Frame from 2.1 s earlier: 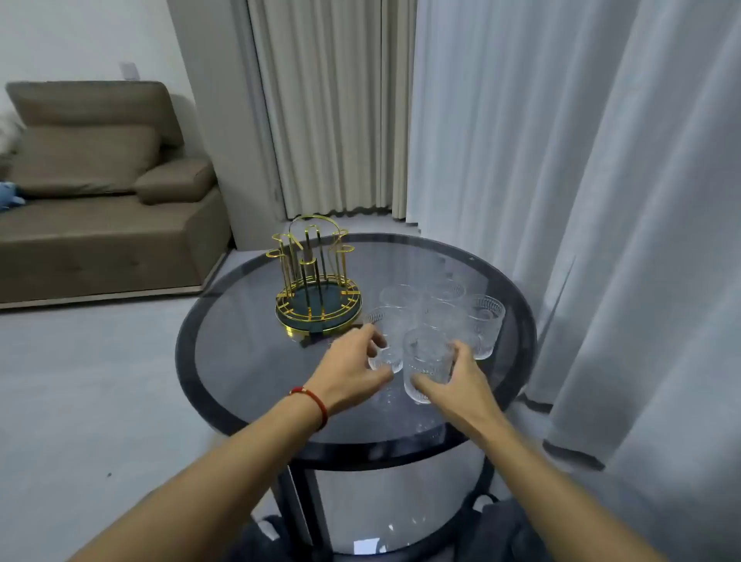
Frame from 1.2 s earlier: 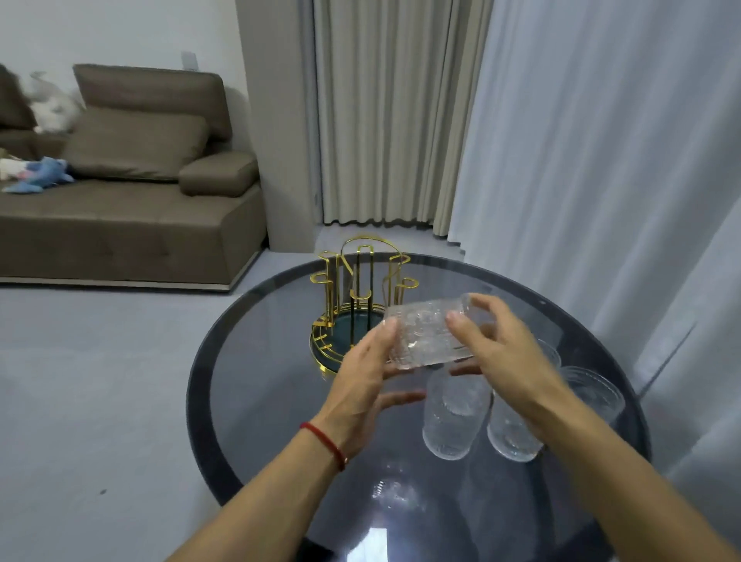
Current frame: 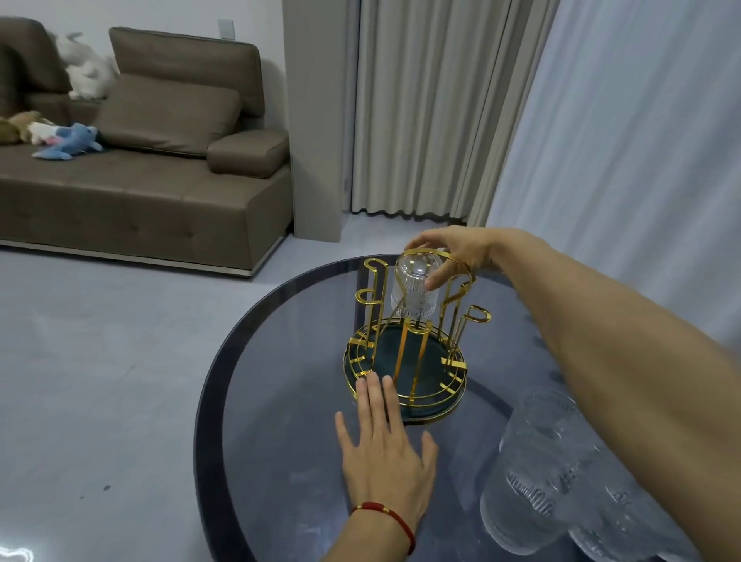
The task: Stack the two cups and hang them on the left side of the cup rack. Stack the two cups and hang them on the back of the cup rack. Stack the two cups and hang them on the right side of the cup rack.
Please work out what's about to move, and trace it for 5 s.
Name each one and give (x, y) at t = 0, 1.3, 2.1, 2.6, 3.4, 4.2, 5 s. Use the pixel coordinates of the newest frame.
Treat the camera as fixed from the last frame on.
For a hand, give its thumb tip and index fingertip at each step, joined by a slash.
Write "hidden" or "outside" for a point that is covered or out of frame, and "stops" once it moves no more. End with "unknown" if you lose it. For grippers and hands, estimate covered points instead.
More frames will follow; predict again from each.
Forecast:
clear ribbed glass cup: (527, 498) (528, 505) (486, 412) (510, 209) (373, 270) (373, 290) (373, 290)
clear ribbed glass cup: (714, 525) (714, 525) (714, 525) (714, 525) hidden hidden (732, 534)
left hand: (428, 423)/(384, 375) (568, 517)/(534, 424) (436, 375)/(464, 390) (427, 434)/(406, 376) (425, 432)/(406, 377) (425, 435)/(407, 378) (554, 527)/(579, 523)
right hand: (428, 287)/(408, 250) (532, 544)/(553, 446) (528, 405)/(525, 378) (526, 179)/(550, 182) (357, 261)/(367, 228) (406, 260)/(406, 236) (671, 536)/outside

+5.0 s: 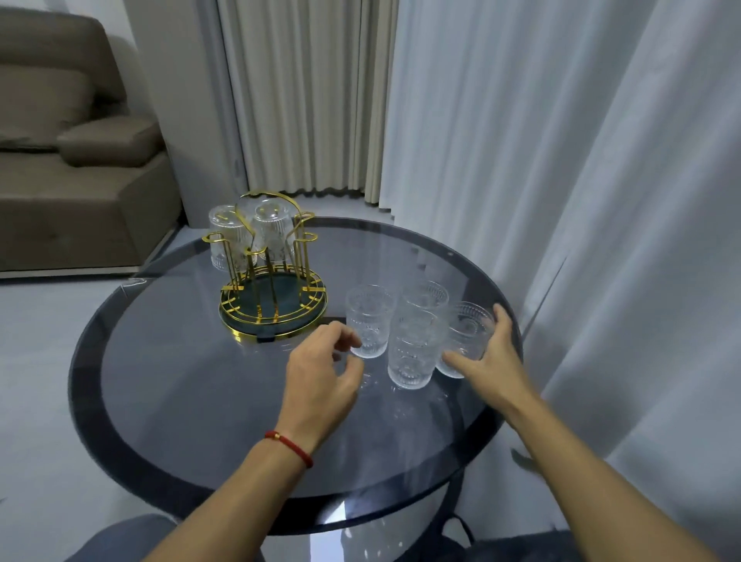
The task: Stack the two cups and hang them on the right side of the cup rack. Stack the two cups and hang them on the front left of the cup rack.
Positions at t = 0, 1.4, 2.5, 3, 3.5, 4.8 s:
clear ribbed glass cup: (465, 340) (353, 240) (302, 233) stops
clear ribbed glass cup: (369, 321) (369, 321) (369, 321) (369, 321) (369, 321) (322, 286)
left hand: (350, 358)/(360, 347) (293, 335)/(282, 298) (306, 345)/(289, 304) (305, 346)/(289, 305) (296, 339)/(291, 312) (273, 319)/(269, 305)
right hand: (442, 355)/(491, 306) (356, 233)/(378, 205) (303, 236)/(298, 202) (313, 235)/(311, 200) (341, 321)/(363, 281) (318, 285)/(339, 249)

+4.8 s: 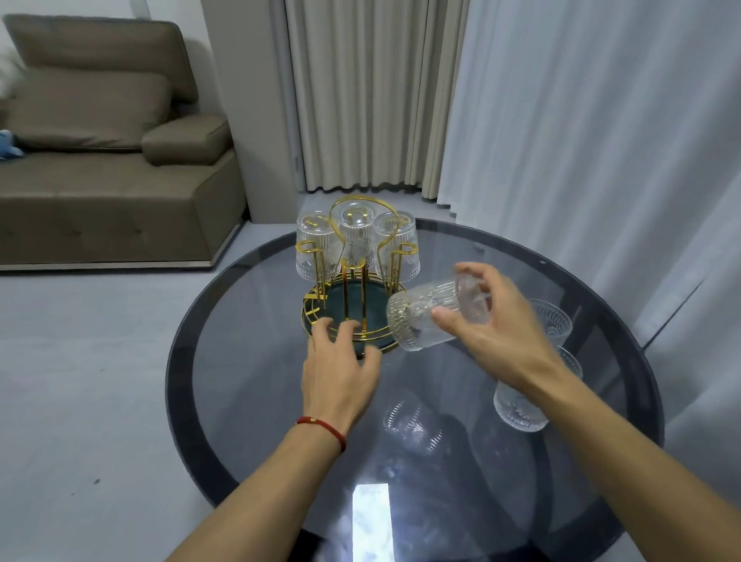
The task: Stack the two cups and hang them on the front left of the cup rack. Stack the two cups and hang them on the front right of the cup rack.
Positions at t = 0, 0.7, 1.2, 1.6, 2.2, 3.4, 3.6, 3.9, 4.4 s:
clear ribbed glass cup: (438, 312) (311, 233) (315, 277) (312, 278) (317, 274) stops
clear ribbed glass cup: (531, 394) (531, 394) (531, 394) (531, 394) (531, 394) (454, 356) (446, 332) (449, 242) (391, 264)
left hand: (369, 340)/(362, 323) (384, 369)/(359, 322) (375, 376)/(360, 323) (377, 374)/(362, 327) (405, 358)/(406, 337) (442, 333)/(441, 328) (405, 318)/(414, 321) (400, 373)/(384, 327) (393, 378)/(380, 327)
right hand: (432, 310)/(453, 267) (290, 220)/(306, 168) (293, 267)/(316, 229) (296, 267)/(322, 248) (427, 299)/(436, 272) (479, 331)/(462, 329) (462, 312)/(478, 291) (458, 220)/(490, 199) (382, 246)/(418, 211)

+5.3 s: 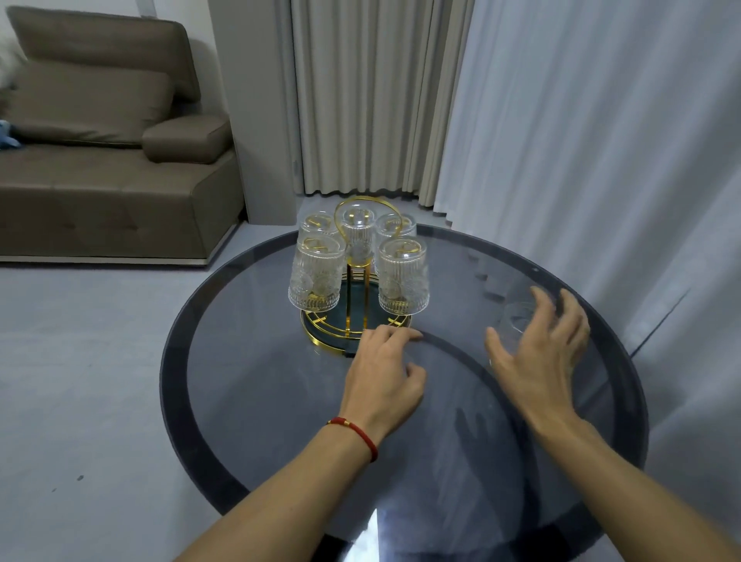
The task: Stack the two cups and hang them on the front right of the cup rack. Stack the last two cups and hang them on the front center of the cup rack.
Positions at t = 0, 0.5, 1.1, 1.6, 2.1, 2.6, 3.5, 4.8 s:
clear ribbed glass cup: (523, 328) (511, 338) (416, 334) (372, 254) (356, 283) stops
left hand: (411, 362)/(418, 332) (450, 362)/(441, 336) (389, 312)/(392, 312) (373, 376)/(365, 325) (376, 380)/(366, 326) (379, 378)/(366, 328) (388, 367)/(372, 326) (384, 365)/(372, 327)
right hand: (493, 333)/(537, 296) (482, 353)/(522, 326) (438, 322)/(434, 315) (361, 246)/(390, 201) (338, 267)/(359, 234) (371, 245)/(376, 230) (398, 267)/(407, 239) (412, 187)/(388, 215)

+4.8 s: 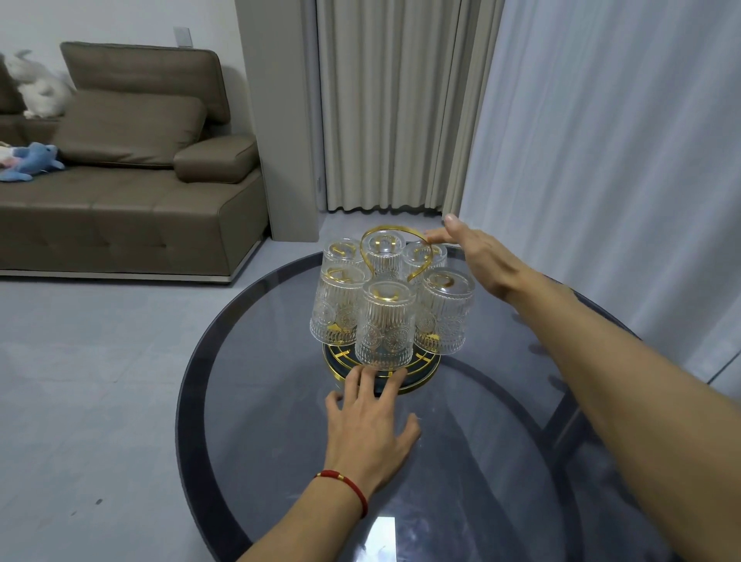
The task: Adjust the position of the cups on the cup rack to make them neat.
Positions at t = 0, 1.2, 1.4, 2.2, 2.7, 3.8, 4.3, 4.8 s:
right hand: (447, 216)/(419, 244) (456, 221)/(438, 247) (457, 215)/(439, 239) (381, 183)/(378, 246) (381, 181)/(375, 241) (344, 218)/(354, 252) (346, 209)/(352, 248) (348, 203)/(351, 241)

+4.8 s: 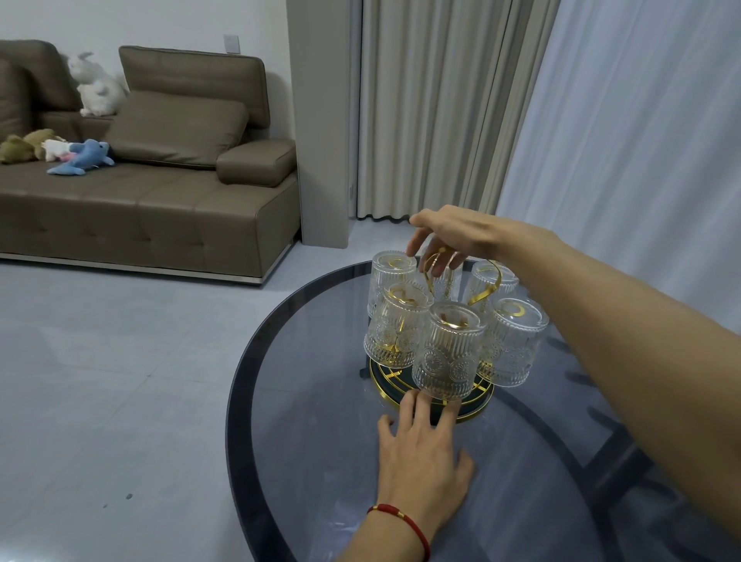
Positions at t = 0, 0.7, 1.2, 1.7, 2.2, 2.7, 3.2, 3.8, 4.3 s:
clear ribbed glass cup: (509, 342) (509, 342) (509, 342) (509, 342) (515, 343) (517, 368) stops
right hand: (413, 220)/(411, 258) (509, 289)/(490, 258) (491, 290)/(490, 260) (515, 303)/(519, 278) (504, 337)/(514, 285) (477, 326)/(475, 285) (440, 344)/(443, 298) (439, 342)/(440, 295) (391, 306)/(437, 312)

